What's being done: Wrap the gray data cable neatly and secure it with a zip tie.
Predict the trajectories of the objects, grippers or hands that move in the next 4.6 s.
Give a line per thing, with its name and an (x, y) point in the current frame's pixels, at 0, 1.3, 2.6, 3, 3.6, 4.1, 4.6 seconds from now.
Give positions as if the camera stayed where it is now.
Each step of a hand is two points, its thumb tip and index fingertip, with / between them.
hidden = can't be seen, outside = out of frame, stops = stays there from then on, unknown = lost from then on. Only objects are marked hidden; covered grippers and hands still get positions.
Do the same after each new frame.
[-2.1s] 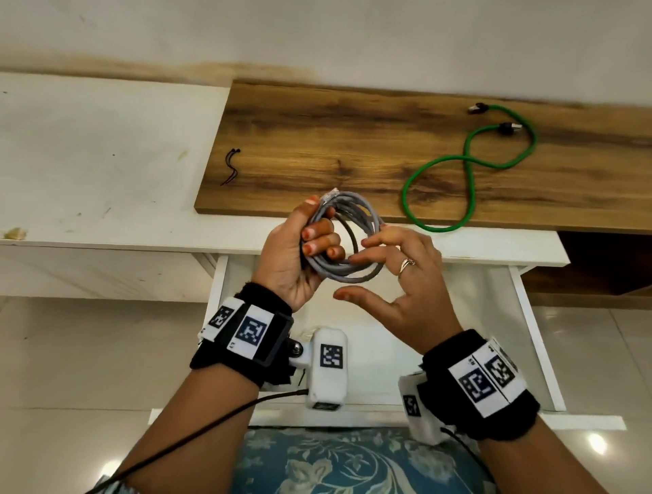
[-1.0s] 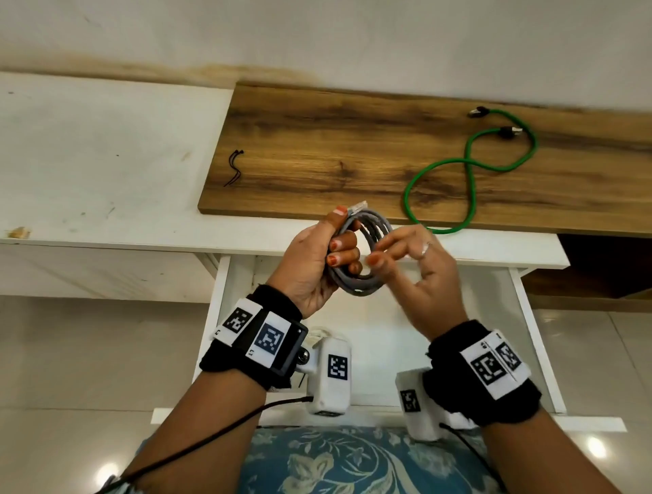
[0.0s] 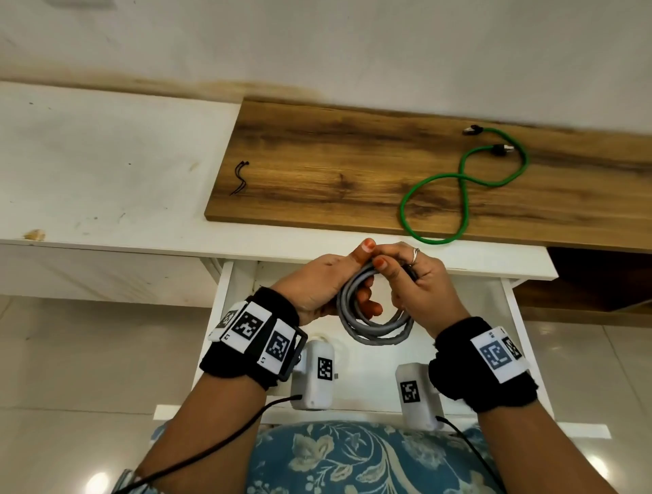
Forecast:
gray coiled data cable: (376, 303) (237, 257) (223, 254) (233, 255) (250, 257) (354, 276) (365, 278)
black zip tie: (241, 178) (241, 178) (244, 165) (258, 167) (293, 181) (374, 242) (371, 254)
left hand: (374, 240)/(376, 286) (201, 225)/(221, 238) (195, 218)/(219, 237) (204, 214)/(230, 236) (235, 213)/(249, 237) (346, 239)/(352, 253) (370, 254)/(370, 267)
right hand: (379, 259)/(372, 250) (272, 182)/(275, 188) (249, 169)/(253, 172) (258, 174)/(260, 170) (301, 189)/(295, 184) (387, 257)/(385, 248) (380, 274)/(377, 266)

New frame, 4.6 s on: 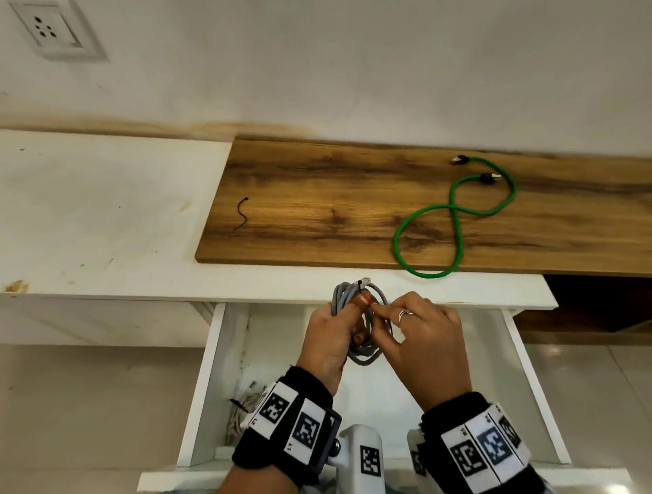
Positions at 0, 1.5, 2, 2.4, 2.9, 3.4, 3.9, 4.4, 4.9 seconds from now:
gray coiled data cable: (362, 322) (363, 319) (350, 322) (364, 337) (376, 342) (377, 343) (375, 343) (372, 343) (359, 361)
black zip tie: (366, 296) (348, 286) (333, 277) (351, 289) (373, 297) (372, 293) (372, 297) (373, 300) (376, 326)
left hand: (365, 295)/(366, 310) (364, 293)/(357, 292) (346, 284)/(343, 289) (363, 292)/(356, 299) (371, 296)/(367, 303) (373, 294)/(369, 298) (378, 300)/(372, 305) (377, 301)/(373, 307) (387, 346)/(372, 331)
right hand: (377, 317)/(373, 308) (367, 304)/(349, 303) (360, 325)/(358, 295) (375, 303)/(363, 292) (383, 304)/(384, 294) (384, 295)/(380, 293) (383, 299)/(377, 291) (384, 300)/(375, 292) (381, 329)/(373, 314)

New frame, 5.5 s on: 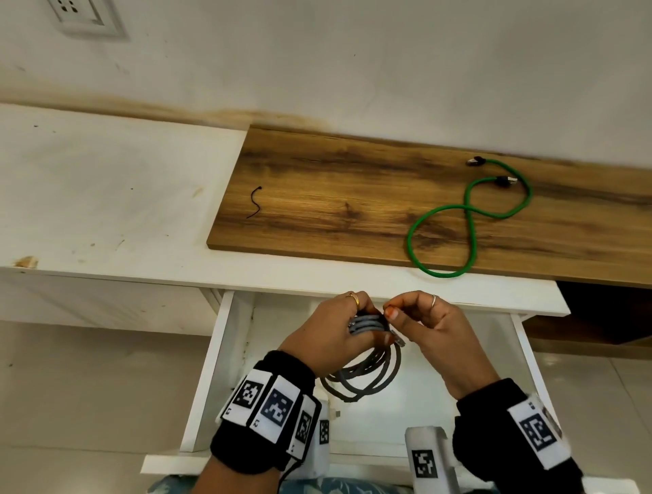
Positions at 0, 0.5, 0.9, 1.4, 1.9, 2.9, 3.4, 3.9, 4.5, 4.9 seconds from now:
gray coiled data cable: (364, 360) (359, 357) (371, 362) (376, 361) (378, 364) (377, 362) (374, 342) (368, 311) (373, 315) (366, 327)
black zip tie: (385, 320) (379, 315) (388, 318) (392, 317) (394, 320) (390, 320) (369, 289) (337, 282) (355, 295) (356, 306)
left hand: (396, 337)/(379, 324) (387, 334)/(370, 319) (397, 343)/(381, 325) (397, 341)/(390, 318) (403, 341)/(399, 318) (399, 339)/(395, 310) (387, 309)/(375, 304) (354, 277)/(357, 285) (356, 294)/(356, 286) (352, 296)/(352, 289)
right hand: (387, 313)/(384, 309) (383, 303)/(379, 301) (388, 299)/(385, 297) (396, 296)/(395, 293) (398, 300)/(395, 298) (398, 308)/(392, 305) (411, 320)/(390, 288) (390, 321)/(379, 314) (394, 325)/(381, 320) (387, 320)/(387, 279)

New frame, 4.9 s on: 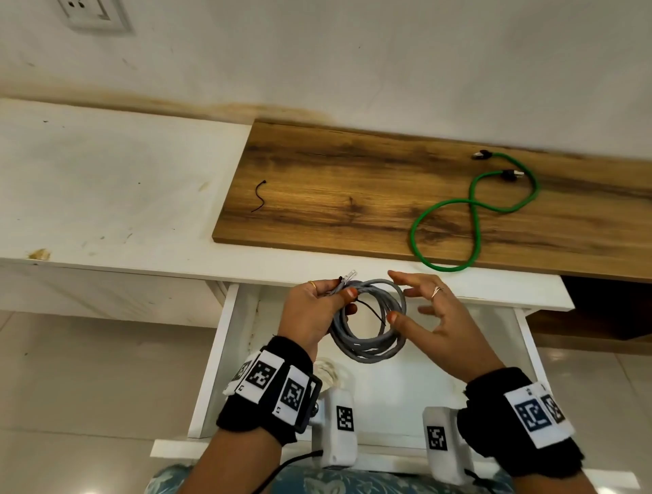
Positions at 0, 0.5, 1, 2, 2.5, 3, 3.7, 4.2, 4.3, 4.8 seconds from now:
gray coiled data cable: (369, 320) (381, 326) (381, 330) (381, 332) (373, 335) (373, 340) (381, 342) (381, 338) (380, 339) (376, 344)
black zip tie: (359, 299) (371, 300) (375, 307) (382, 292) (377, 304) (376, 305) (375, 290) (376, 292) (375, 295) (386, 293)
left hand: (355, 289)/(355, 283) (369, 291)/(373, 284) (370, 285)/(372, 287) (368, 281)/(379, 283) (371, 275)/(370, 286) (368, 277)/(356, 283) (370, 289)/(373, 292) (372, 292)/(379, 285) (371, 291)/(379, 286) (373, 296)/(375, 291)
right hand: (389, 313)/(389, 273) (383, 315)/(370, 304) (382, 307)/(365, 302) (391, 302)/(380, 297) (380, 305)/(367, 301) (376, 307)/(366, 301) (381, 313)/(373, 305) (386, 305)/(380, 294) (389, 303)/(382, 290) (377, 309)/(386, 300)

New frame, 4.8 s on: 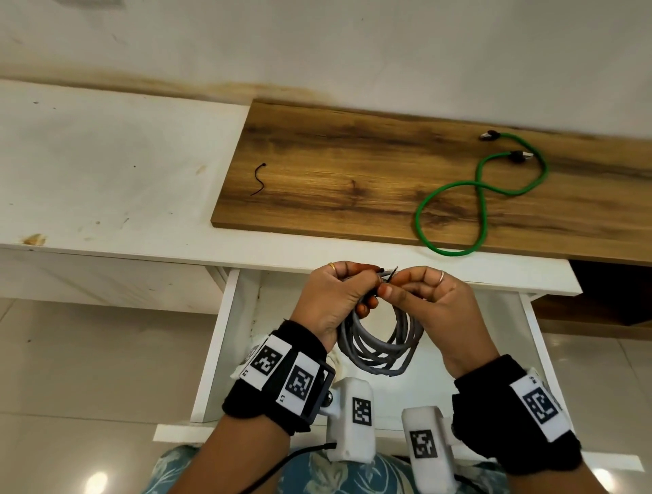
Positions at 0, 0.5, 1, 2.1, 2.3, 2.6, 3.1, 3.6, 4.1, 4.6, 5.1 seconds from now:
gray coiled data cable: (380, 329) (383, 326) (381, 327) (381, 329) (378, 329) (374, 332) (375, 340) (370, 332) (384, 339) (383, 340) (387, 350)
black zip tie: (390, 276) (389, 271) (386, 273) (386, 271) (387, 276) (392, 286) (399, 301) (389, 289) (401, 290) (397, 292) (406, 299)
left hand: (377, 280)/(379, 275) (380, 276)/(382, 276) (384, 278)/(380, 273) (389, 280)/(384, 274) (392, 288)/(384, 279) (398, 307)/(387, 286) (401, 318)/(395, 300) (392, 296)/(382, 284) (394, 309)/(399, 289) (395, 309)/(395, 288) (403, 329)/(405, 304)
right hand: (381, 293)/(391, 284) (393, 278)/(393, 268) (393, 278)/(389, 275) (393, 278)/(386, 268) (394, 282)/(393, 275) (396, 291)/(391, 277) (399, 285)/(391, 287) (400, 277)/(389, 280) (411, 269)/(402, 272) stops

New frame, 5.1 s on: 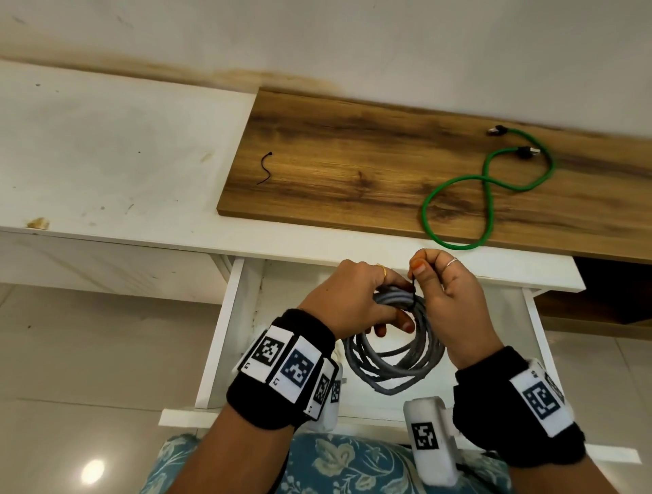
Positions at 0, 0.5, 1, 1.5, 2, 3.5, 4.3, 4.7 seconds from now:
gray coiled data cable: (394, 340) (387, 337) (386, 332) (391, 338) (394, 332) (401, 330) (392, 334) (394, 324)
black zip tie: (414, 290) (404, 283) (402, 283) (409, 291) (409, 283) (415, 279) (397, 285) hidden
left hand: (410, 319)/(413, 295) (412, 308)/(406, 296) (407, 302)/(402, 290) (413, 319)/(409, 291) (409, 299)/(401, 296) (420, 296)/(411, 292) (408, 301)/(401, 298) (402, 256)/(403, 282)
right hand: (415, 262)/(408, 267) (411, 272)/(394, 269) (405, 266)/(405, 265) (406, 267)/(407, 268) (416, 264)/(413, 263) (420, 257)/(419, 256) (399, 283)/(395, 278) (404, 265)/(401, 264)

